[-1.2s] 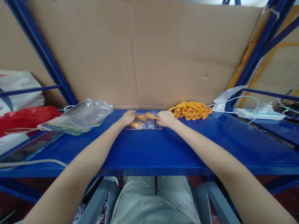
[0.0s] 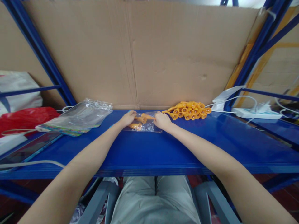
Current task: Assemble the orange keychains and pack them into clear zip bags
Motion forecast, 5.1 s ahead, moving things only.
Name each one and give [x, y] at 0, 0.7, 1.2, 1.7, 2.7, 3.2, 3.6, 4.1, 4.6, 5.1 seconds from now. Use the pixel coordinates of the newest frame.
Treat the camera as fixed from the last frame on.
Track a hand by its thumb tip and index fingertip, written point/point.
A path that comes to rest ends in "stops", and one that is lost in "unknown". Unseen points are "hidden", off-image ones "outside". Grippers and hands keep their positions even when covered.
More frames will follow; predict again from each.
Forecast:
orange toy trumpet: [171, 114] [171, 114] [171, 114] [167, 112] [162, 115] [164, 119] [153, 118] [148, 119] [143, 122] hidden
right hand: [156, 120]/[154, 118] [152, 122]/[146, 117] [152, 121]/[148, 116] [169, 114]/[168, 112] [166, 113]/[163, 114] [167, 119]/[165, 120] [158, 120]/[155, 122] [155, 117]/[150, 115] [149, 122]/[147, 123] [168, 112]/[163, 110]

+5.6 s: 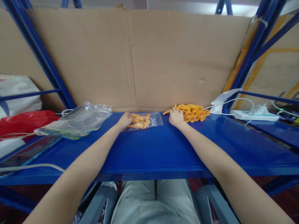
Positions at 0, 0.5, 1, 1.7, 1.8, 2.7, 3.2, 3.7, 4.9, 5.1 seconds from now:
orange toy trumpet: [169, 111] [169, 111] [167, 106] [161, 119] [160, 120] [154, 119] [151, 120] [150, 120] hidden hidden
left hand: [132, 116]/[132, 115] [132, 116]/[132, 115] [131, 117]/[132, 115] [130, 116]/[131, 114] [129, 116]/[131, 115] [135, 117]/[136, 115] [136, 115]/[136, 115] [138, 113]/[138, 114] [139, 117]/[140, 115] [138, 119]/[139, 114]
right hand: [171, 115]/[170, 109] [170, 113]/[170, 107] [163, 114]/[159, 113] [167, 120]/[164, 120] [166, 120]/[165, 121] [160, 120]/[159, 120] [158, 120]/[156, 118] [158, 121]/[155, 118] [159, 113]/[160, 118] [157, 122]/[157, 123]

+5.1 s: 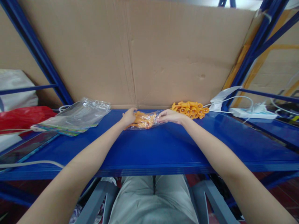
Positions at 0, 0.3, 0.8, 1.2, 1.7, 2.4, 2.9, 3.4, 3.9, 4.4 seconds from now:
clear plastic bag with colorful header: [144, 120] [144, 122] [147, 127] [147, 127] [148, 130] [149, 129] [149, 129] [149, 129] [151, 130] [155, 135]
left hand: [137, 116]/[138, 111] [139, 116]/[139, 109] [137, 111]/[137, 113] [141, 115]/[140, 113] [141, 115]/[138, 116] [141, 116]/[139, 115] [137, 118]/[138, 117] [134, 118]/[138, 120] [138, 116]/[140, 120] [141, 117]/[144, 121]
right hand: [156, 120]/[157, 120] [163, 115]/[162, 116] [161, 111]/[165, 115] [161, 116]/[162, 115] [163, 117]/[162, 115] [162, 116]/[162, 114] [164, 118]/[163, 116] [164, 119]/[163, 118] [164, 108]/[163, 108] [154, 121]/[156, 121]

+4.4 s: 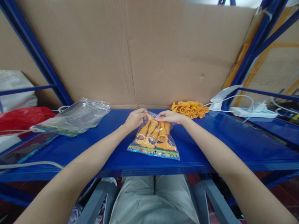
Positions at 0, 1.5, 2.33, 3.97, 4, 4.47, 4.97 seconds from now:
clear plastic bag with colorful header: [155, 134] [168, 93] [226, 116] [225, 115] [225, 115] [227, 116] [228, 117]
left hand: [141, 117]/[144, 121] [128, 106]/[133, 108] [136, 112]/[139, 113] [138, 114]/[142, 114] stops
right hand: [154, 120]/[156, 121] [179, 87]/[181, 87] [227, 109]/[243, 108] [229, 116]/[244, 119] [229, 116]/[244, 119] [214, 115]/[227, 112] [212, 113]/[224, 111]

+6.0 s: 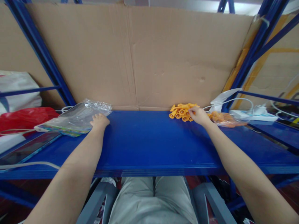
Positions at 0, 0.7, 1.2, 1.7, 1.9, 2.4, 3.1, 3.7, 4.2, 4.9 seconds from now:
clear plastic bag with colorful header: [80, 117] [82, 117] [109, 112] [133, 107] [143, 113] [142, 114] stops
right hand: [190, 111]/[187, 112] [189, 112]/[185, 112] [189, 112]/[185, 112] [189, 113]/[185, 113] [189, 113]/[185, 113] [176, 117]/[172, 112] [170, 117]/[166, 117] [171, 119]/[169, 114] [174, 116]/[173, 117] [171, 117]/[168, 115]

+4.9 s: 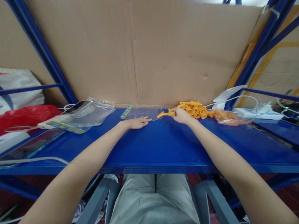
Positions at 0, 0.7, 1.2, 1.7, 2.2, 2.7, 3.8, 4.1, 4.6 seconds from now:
clear plastic bag with colorful header: [143, 113] [140, 114] [140, 114] [138, 114] [155, 115] [153, 116] [156, 117] [155, 118] [155, 120]
orange toy trumpet: [167, 114] [169, 116] [169, 117] [169, 116] [170, 112] [159, 118] [155, 118] [152, 119] [148, 122]
left hand: [148, 123]/[152, 120] [151, 117]/[158, 114] [162, 116]/[157, 114] [162, 118]/[156, 117] [170, 113]/[168, 115] unknown
right hand: [173, 114]/[170, 113] [175, 119]/[171, 116] [175, 120]/[171, 118] [175, 119]/[171, 118] [169, 117]/[167, 116] [164, 120]/[162, 119] [158, 120]/[160, 119] [157, 123]/[156, 120] [156, 125]/[154, 121]

